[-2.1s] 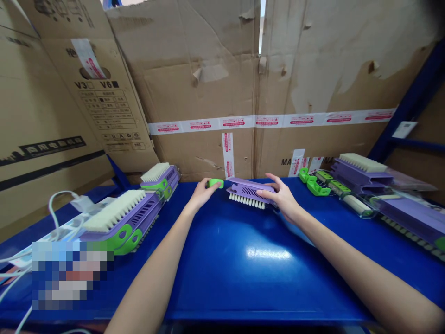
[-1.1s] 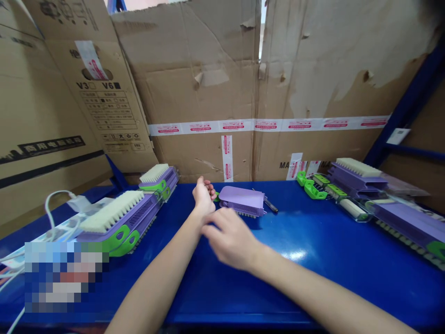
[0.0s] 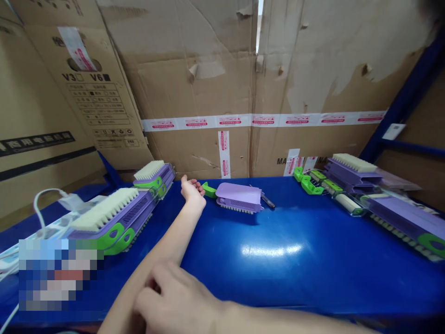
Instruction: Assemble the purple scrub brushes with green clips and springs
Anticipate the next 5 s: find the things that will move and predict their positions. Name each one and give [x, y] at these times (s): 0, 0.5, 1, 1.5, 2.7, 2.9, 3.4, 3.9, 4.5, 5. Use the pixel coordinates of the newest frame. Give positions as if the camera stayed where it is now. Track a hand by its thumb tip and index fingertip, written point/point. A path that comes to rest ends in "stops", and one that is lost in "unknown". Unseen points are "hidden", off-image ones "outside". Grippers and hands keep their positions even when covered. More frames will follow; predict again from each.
light green slotted plate: hidden hidden hidden hidden hidden hidden [218, 180] [240, 181] [254, 177] [257, 177]
metal coil spring: hidden hidden hidden hidden hidden hidden [203, 176] [205, 165] [236, 176] [240, 177]
left hand: [187, 177]/[194, 181] [192, 176]/[199, 180] [195, 175]/[201, 181] [196, 173]/[203, 179] [225, 196]/[229, 195] [224, 196]/[228, 197] [185, 170]/[185, 173] [209, 167]/[205, 169] [220, 170]/[219, 170] [230, 180]/[225, 175]
right hand: [148, 323]/[146, 302] [161, 304]/[153, 297] [179, 273]/[169, 269] [179, 306]/[167, 300] [237, 209]/[242, 186] [236, 210]/[240, 187] [239, 197]/[246, 179] [235, 192]/[244, 166] [254, 171]/[254, 174] [255, 172]/[258, 174]

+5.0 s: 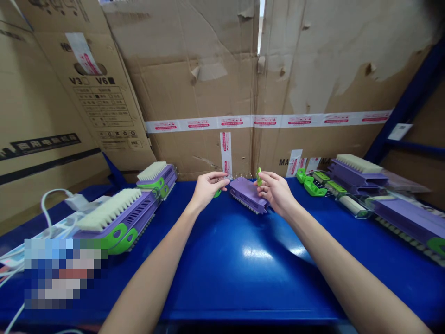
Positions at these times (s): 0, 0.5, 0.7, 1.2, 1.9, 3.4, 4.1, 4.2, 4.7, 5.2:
light green slotted plate: [259, 177] [255, 172] [253, 173] [273, 169] [346, 201] [353, 201] stops
metal coil spring: [242, 177] [239, 176] [237, 177] [236, 183] [236, 186] [253, 188] [337, 204] [337, 205] [336, 203] [335, 202]
left hand: [231, 181]/[227, 175] [228, 176]/[224, 185] [224, 174]/[224, 184] [220, 173]/[222, 182] [219, 174]/[221, 182] [248, 189]/[245, 189] [243, 197]/[240, 186] [244, 198]/[242, 187] stops
right hand: [257, 173]/[260, 174] [254, 179]/[256, 168] [255, 180]/[254, 166] [272, 175]/[272, 163] [348, 195]/[350, 199] [273, 204]/[267, 196] [348, 219]/[345, 218] [350, 218]/[348, 221] [348, 211]/[346, 210] [350, 213]/[348, 212]

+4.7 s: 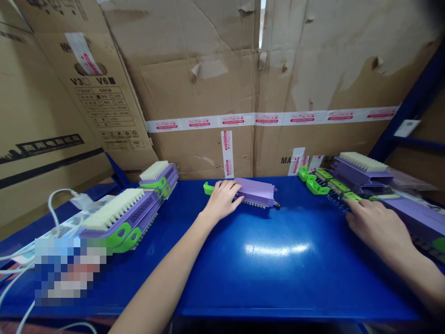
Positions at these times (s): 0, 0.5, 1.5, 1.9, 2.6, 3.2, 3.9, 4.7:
purple scrub brush body: [253, 192] [253, 192] [250, 186] stops
green U-shaped clip: [209, 188] [209, 188] [209, 188] [209, 188] [215, 191] [220, 193] [230, 200] [255, 210]
metal coil spring: [339, 202] [338, 201] [328, 198] [354, 220] stops
small screwdriver: [276, 204] [276, 204] [276, 204] [274, 196] stops
right hand: [351, 210]/[349, 209] [352, 212]/[351, 211] [338, 202]/[343, 202] [283, 196]/[285, 196] [281, 198]/[282, 197] [278, 197]/[277, 189] [279, 196]/[277, 190] [263, 205]/[261, 197]

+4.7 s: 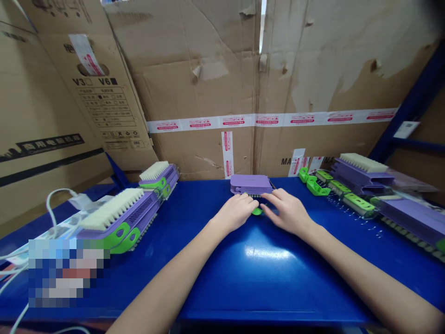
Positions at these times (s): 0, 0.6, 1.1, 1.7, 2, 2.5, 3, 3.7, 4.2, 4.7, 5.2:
purple scrub brush body: [250, 185] [250, 185] [252, 185] [250, 185] [249, 184] [249, 184] [247, 183] [243, 183] [242, 183] [238, 183] [234, 182]
green U-shaped clip: [256, 211] [282, 224] [334, 213] [331, 203] [330, 200] [333, 201] [336, 203] stops
left hand: [252, 210]/[253, 212] [254, 204]/[249, 187] [248, 202]/[245, 185] [246, 201]/[244, 185] [244, 200]/[241, 184] [243, 200]/[241, 184] [241, 198]/[239, 184] [237, 195]/[230, 181] [240, 196]/[230, 184] [236, 190]/[225, 182] [239, 191]/[225, 180]
right hand: [263, 206]/[261, 198] [285, 229]/[281, 224] [334, 216]/[341, 217] [332, 207]/[340, 210] [330, 204]/[336, 207] [306, 193]/[310, 192] [275, 195]/[273, 194] [272, 199]/[269, 194] stops

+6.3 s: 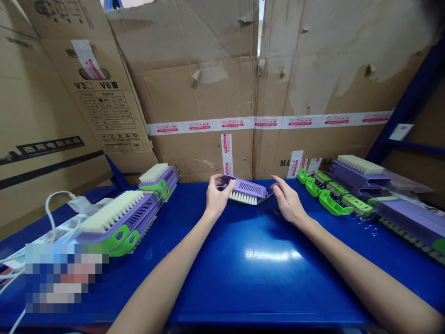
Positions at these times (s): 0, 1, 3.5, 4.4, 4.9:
purple scrub brush body: [245, 190] [253, 201] [217, 182] [201, 166] [237, 197]
purple scrub brush with green clip: [411, 223] [411, 223] [357, 187] [234, 192] hidden
left hand: [234, 180]/[225, 176] [246, 188]/[238, 179] [218, 189]/[210, 179] [195, 167]/[195, 169] [234, 182]/[227, 167]
right hand: [274, 186]/[270, 176] [258, 200]/[254, 187] [330, 188]/[341, 168] [227, 171]/[236, 162] [255, 195]/[250, 185]

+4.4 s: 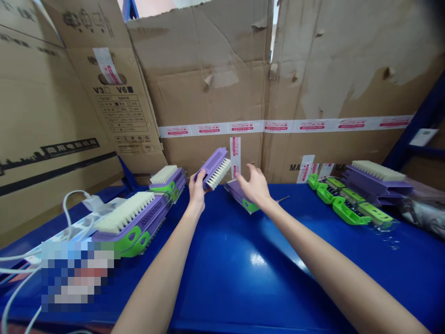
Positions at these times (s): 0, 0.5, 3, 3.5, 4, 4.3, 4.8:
purple scrub brush body: [213, 169] [250, 201] hidden hidden [443, 234] stops
left hand: [204, 169]/[204, 170] [245, 185]/[236, 169] [253, 205]/[250, 191] [253, 206]/[250, 191] [255, 204]/[250, 190] [255, 206]/[252, 185] [248, 197]/[239, 184]
right hand: [237, 174]/[245, 165] [267, 199]/[260, 189] unknown

